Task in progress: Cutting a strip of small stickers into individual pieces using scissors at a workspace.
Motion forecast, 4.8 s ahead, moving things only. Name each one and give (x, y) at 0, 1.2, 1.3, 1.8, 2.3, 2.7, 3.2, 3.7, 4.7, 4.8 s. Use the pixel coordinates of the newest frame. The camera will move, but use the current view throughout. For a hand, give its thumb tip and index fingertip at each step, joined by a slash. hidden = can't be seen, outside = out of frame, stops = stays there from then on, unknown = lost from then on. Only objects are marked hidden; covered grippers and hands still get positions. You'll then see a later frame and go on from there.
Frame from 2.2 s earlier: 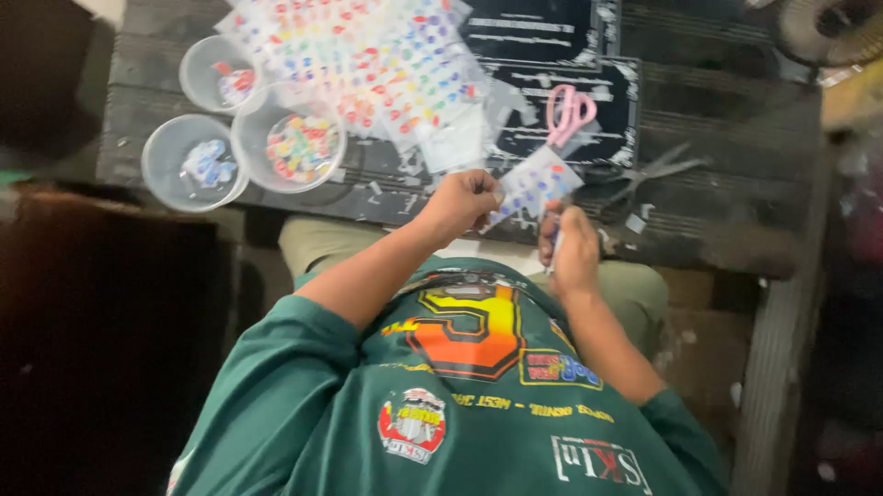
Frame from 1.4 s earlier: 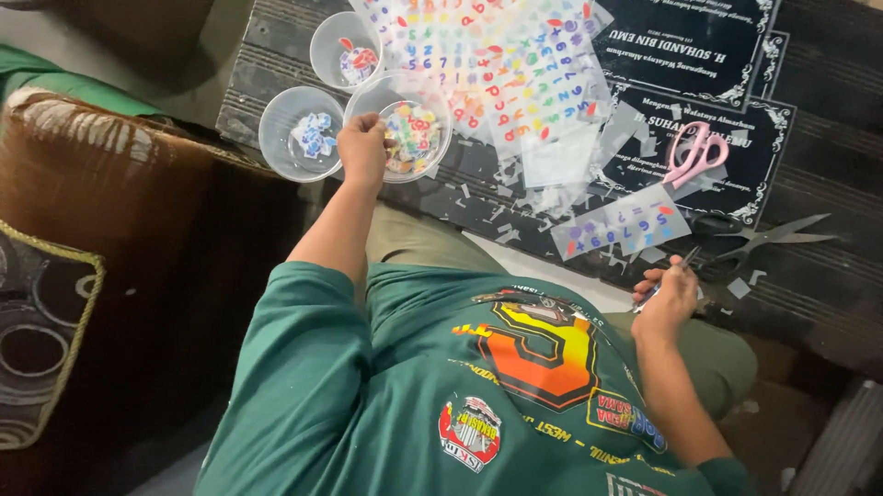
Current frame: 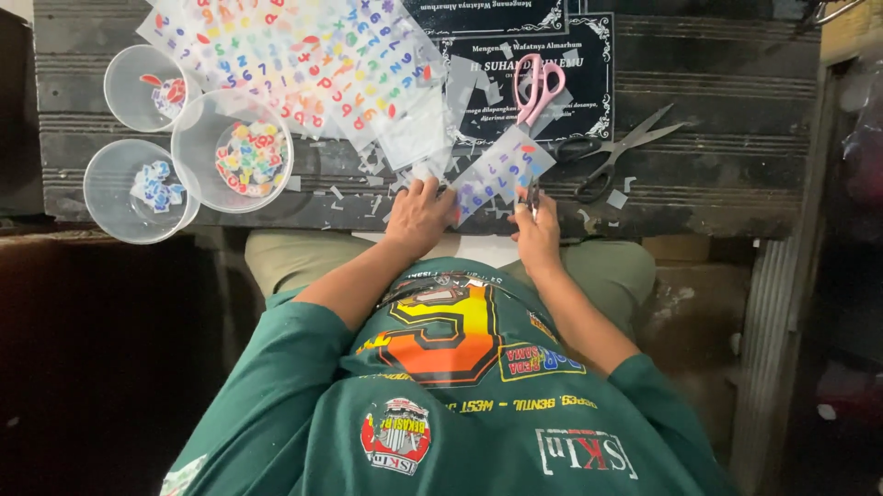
sticker strip with numbers and symbols: (499, 175) (499, 175) (499, 175) (499, 175) (499, 175) (499, 175) (499, 175) (542, 139) (481, 183) (482, 179)
small thread snips: (530, 201) (529, 197) (529, 197) (529, 199) (528, 198) (530, 199) (552, 204) (594, 206) (542, 220) (539, 217)
left hand: (452, 217)/(449, 195) (256, 159)/(252, 147) (258, 161)/(254, 155) (253, 156)/(244, 143) (259, 149)/(253, 150) (170, 150)/(173, 149) (204, 160)/(177, 139) (518, 178)/(499, 120) (500, 210)/(489, 193) (499, 206)/(488, 185)
right hand: (522, 206)/(520, 190) (522, 210)/(518, 193) (522, 209)/(519, 193) (523, 211)/(519, 194) (520, 213)/(520, 196) (520, 206)/(520, 195) (537, 210)/(534, 196) (566, 205)/(555, 187) (551, 225)/(522, 206) (546, 226)/(514, 212)

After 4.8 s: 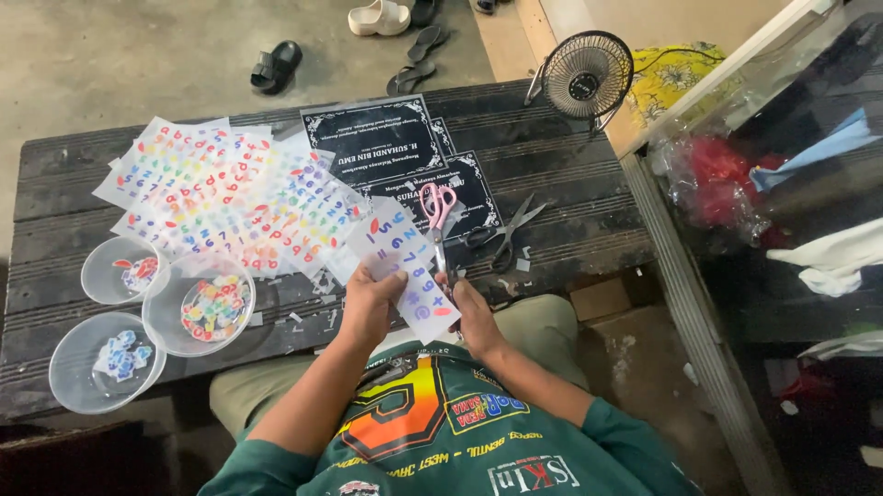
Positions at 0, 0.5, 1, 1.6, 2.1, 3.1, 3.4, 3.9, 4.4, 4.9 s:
sticker strip with numbers and symbols: (407, 271) (406, 273) (420, 277) (425, 274) (444, 289) (448, 291) (451, 293) (453, 293) (453, 296) (438, 276)
small thread snips: (453, 281) (444, 286) (460, 291) (453, 332) (449, 305) (450, 288) (448, 289) (453, 287) (454, 288) (439, 288)
left hand: (413, 271)/(403, 260) (414, 273)/(402, 258) (416, 267)/(408, 261) (400, 262)/(395, 250) (431, 284)/(422, 269) (437, 293)/(434, 273) (436, 291)/(429, 269) (438, 292)/(428, 266) (440, 295)/(430, 268) (425, 286)/(415, 262)
right hand: (458, 285)/(434, 284) (446, 290)/(433, 302) (456, 278)/(442, 278) (451, 305)/(430, 309) (451, 296)/(432, 310) (442, 306)/(436, 313) (435, 309)/(430, 320) (458, 295)/(449, 318) (459, 294)/(451, 317) (441, 286)/(434, 309)

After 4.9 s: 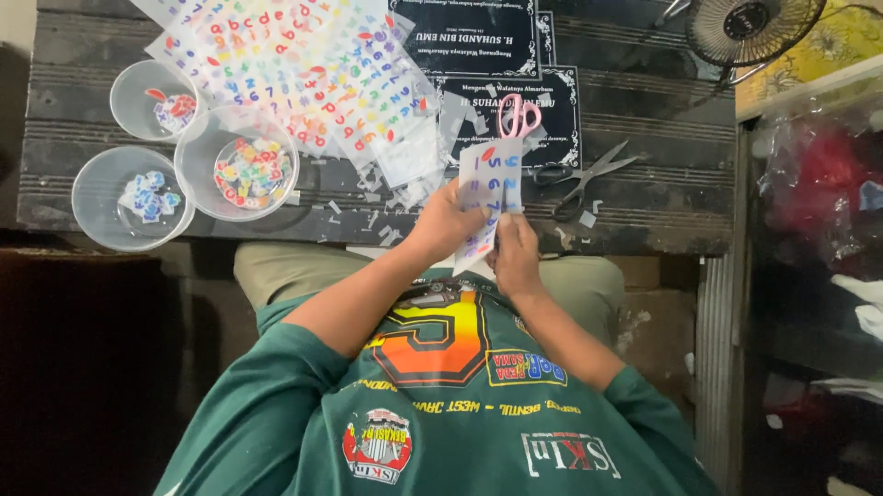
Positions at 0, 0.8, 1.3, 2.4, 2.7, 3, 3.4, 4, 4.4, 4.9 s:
sticker strip with numbers and symbols: (487, 200) (486, 205) (484, 210) (499, 188) (470, 156) (480, 163) (492, 172) stops
small thread snips: (501, 218) (496, 222) (496, 223) (506, 240) (495, 248) (483, 239) (489, 221) stops
left hand: (490, 212)/(484, 181) (488, 217)/(481, 185) (488, 219)/(485, 187) (481, 214)/(480, 212) (461, 187)/(463, 182) (469, 194)/(470, 189) (476, 202)/(477, 199) stops
right hand: (505, 216)/(488, 238) (499, 214)/(486, 236) (499, 209)/(485, 232) (511, 198)/(506, 210) (505, 226)/(481, 224) (487, 220)/(466, 249) (492, 214)/(473, 243) stops

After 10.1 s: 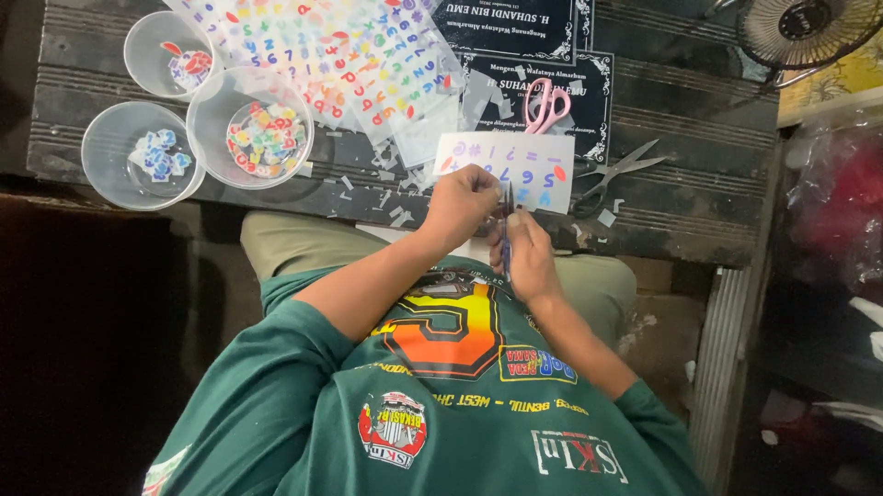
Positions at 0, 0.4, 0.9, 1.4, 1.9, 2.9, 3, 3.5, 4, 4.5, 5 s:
sticker strip with numbers and symbols: (506, 169) (505, 173) (513, 175) (513, 178) (514, 176) (523, 176) (509, 167) (509, 148) stops
small thread snips: (508, 223) (510, 220) (514, 216) (513, 210) (515, 210) (522, 224) (521, 222) (517, 224) (524, 207) (534, 196) (513, 206)
left hand: (494, 197)/(497, 192) (501, 206)/(502, 203) (502, 204)/(500, 212) (500, 204)/(500, 211) (500, 203)/(501, 211) (456, 193)/(459, 190) (461, 191)/(464, 192) (481, 191)/(484, 180) (488, 194)/(488, 185) (504, 197)/(496, 198) (502, 190)/(501, 186)
right hand: (512, 214)/(488, 240) (515, 212)/(493, 234) (520, 208)/(497, 236) (519, 208)/(498, 238) (523, 208)/(499, 239) (531, 205)/(507, 210) (531, 204)/(513, 208) (528, 198)/(501, 199) (519, 204)/(508, 198) (513, 203)/(517, 189) (519, 206)/(495, 235)

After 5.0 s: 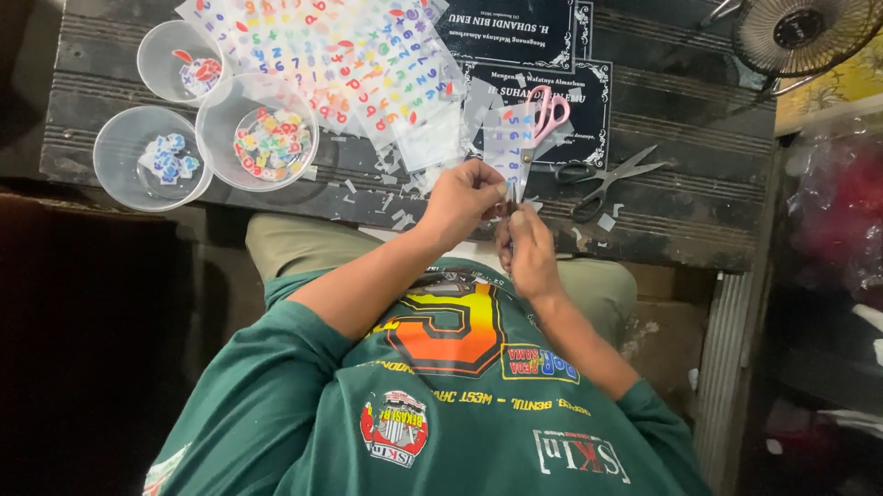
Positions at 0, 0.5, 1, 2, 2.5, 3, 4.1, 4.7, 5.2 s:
left hand: (502, 192)/(502, 188) (502, 195)/(503, 193) (503, 196)/(505, 194) (506, 197)/(509, 195) (506, 197)/(507, 195) (505, 201)/(508, 198) (509, 204)/(510, 200) (509, 206)/(509, 204) (504, 209)/(503, 206)

